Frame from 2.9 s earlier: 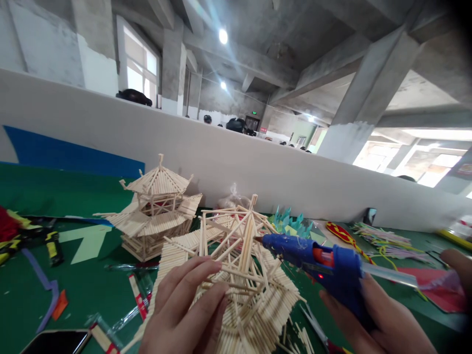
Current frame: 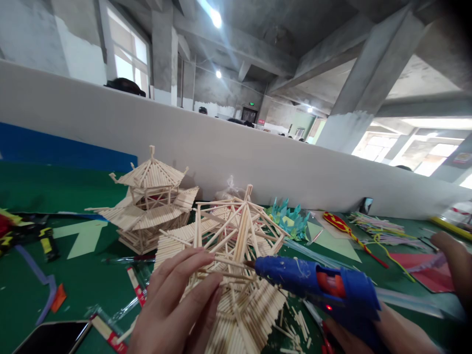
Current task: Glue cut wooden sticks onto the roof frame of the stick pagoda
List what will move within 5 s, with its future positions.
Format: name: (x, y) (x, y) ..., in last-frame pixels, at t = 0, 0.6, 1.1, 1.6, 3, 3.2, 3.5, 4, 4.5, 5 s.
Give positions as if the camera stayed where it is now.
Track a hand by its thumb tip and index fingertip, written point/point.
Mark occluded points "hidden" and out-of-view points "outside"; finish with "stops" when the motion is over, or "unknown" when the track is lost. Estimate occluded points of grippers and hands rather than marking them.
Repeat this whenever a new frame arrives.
blue hot glue gun: hidden (326, 250) hidden hidden (346, 299) (365, 319) (365, 319) (365, 319) hidden hidden
short cut wooden stick: (231, 263) (231, 263) (231, 263) (231, 263) hidden (241, 284) (260, 250) (252, 235) (247, 240) (247, 240)

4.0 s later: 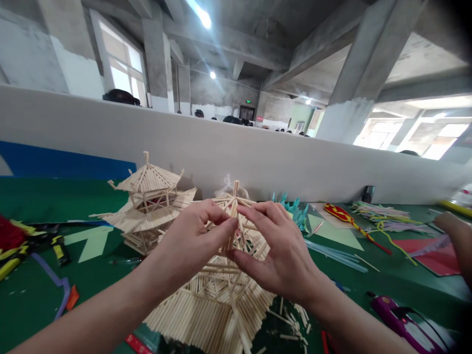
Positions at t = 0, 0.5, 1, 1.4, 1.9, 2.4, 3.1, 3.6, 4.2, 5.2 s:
left hand: (236, 221)/(236, 238) (221, 231)/(230, 233) (219, 240)/(241, 242) (221, 240)/(241, 241) (218, 240)/(243, 238) (222, 238)/(242, 238) (217, 233)/(244, 235) (212, 233)/(247, 231) (209, 239)/(241, 239) (212, 235)/(244, 235)
right hand: (234, 254)/(237, 211) (239, 260)/(237, 220) (240, 255)/(235, 221) (240, 255)/(234, 222) (239, 257)/(241, 206) (241, 252)/(243, 203) (254, 233)/(250, 212) (251, 240)/(241, 236) (252, 245)/(236, 232) (254, 248)/(239, 234)

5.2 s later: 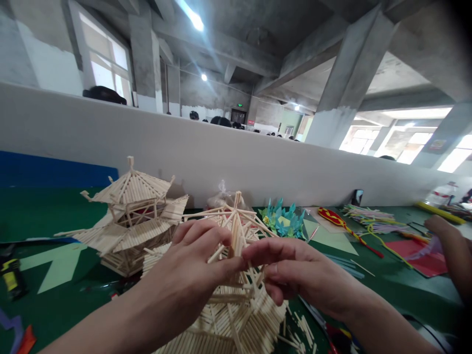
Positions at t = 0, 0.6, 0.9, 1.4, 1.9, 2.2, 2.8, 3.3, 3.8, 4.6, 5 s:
short cut wooden stick: (240, 248) (246, 255) (246, 255) (238, 253) (236, 254) (237, 253) (238, 244) (241, 240) stops
left hand: (214, 260)/(253, 259) (230, 294)/(232, 267) (225, 292)/(231, 270) (226, 291)/(230, 272) (225, 289)/(228, 273) (227, 286)/(228, 266) (231, 285)/(246, 250) (233, 273)/(244, 247) (235, 271)/(245, 246) (235, 272)/(246, 249) (237, 275)/(246, 250)
right hand: (266, 275)/(247, 258) (258, 263)/(255, 254) (265, 251)/(263, 252) (244, 272)/(241, 221) (240, 276)/(242, 227) (240, 278)/(237, 232) (241, 277)/(239, 235) (243, 277)/(239, 236) (243, 278)/(238, 236) (244, 242)/(248, 225) (241, 240)/(248, 225)

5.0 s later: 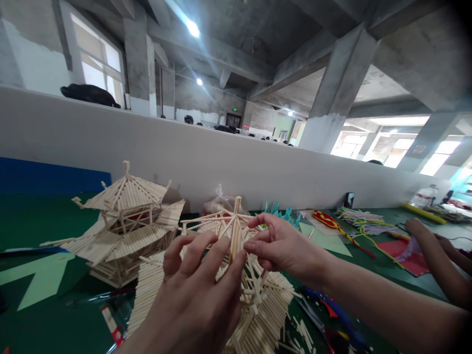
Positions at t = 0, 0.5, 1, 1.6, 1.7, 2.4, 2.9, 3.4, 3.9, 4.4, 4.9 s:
short cut wooden stick: (241, 243) (241, 243) (241, 243) (241, 243) (241, 243) (241, 244) (242, 244) (243, 253) (241, 254) stops
left hand: (240, 280)/(248, 255) (242, 278)/(249, 253) (240, 280)/(247, 253) (239, 277)/(248, 253) (239, 278)/(248, 254) (237, 279)/(247, 255) (235, 279)/(246, 256) (215, 295)/(244, 280) (224, 291)/(235, 279) (226, 287)/(229, 282) (231, 286)/(229, 285)
right hand: (244, 245)/(249, 229) (241, 244)/(248, 227) (242, 244)/(248, 227) (241, 246)/(246, 229) (242, 247)/(246, 229) (244, 249)/(247, 230) (247, 246)/(248, 230) (250, 263)/(253, 236) (242, 273)/(240, 237) (242, 273)/(241, 238) (241, 284)/(236, 241)

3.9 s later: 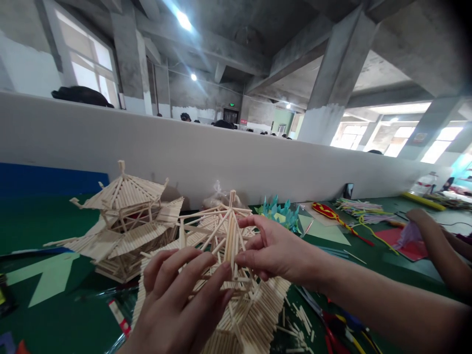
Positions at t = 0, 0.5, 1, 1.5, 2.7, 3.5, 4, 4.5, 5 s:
left hand: (219, 280)/(230, 269) (222, 277)/(224, 272) (226, 275)/(224, 274) (225, 274)/(225, 276) (221, 279)/(224, 284) (221, 278)/(225, 282) (221, 278)/(230, 264) (225, 278)/(237, 270) (224, 279)/(242, 268)
right hand: (236, 262)/(235, 230) (236, 263)/(236, 230) (235, 272)/(231, 233) (237, 274)/(228, 234) (238, 284)/(217, 230) (239, 283)/(215, 237) (240, 268)/(221, 239) (237, 267)/(219, 241) (237, 268)/(219, 249)

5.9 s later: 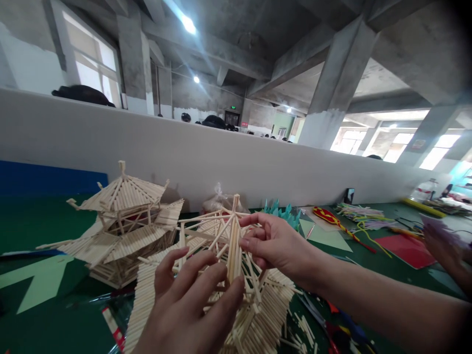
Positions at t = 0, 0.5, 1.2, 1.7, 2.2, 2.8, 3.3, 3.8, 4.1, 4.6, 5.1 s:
short cut wooden stick: (239, 253) (239, 252) (239, 249) (240, 243) (241, 243) (240, 250) stops
left hand: (228, 290)/(241, 286) (230, 289)/(243, 284) (233, 284)/(246, 268) (234, 263)/(246, 264) (240, 265)/(248, 271) (221, 279)/(249, 289) (235, 284)/(244, 294) (233, 285)/(246, 293) (233, 287)/(244, 296) (232, 288)/(236, 298) (233, 287)/(240, 296)

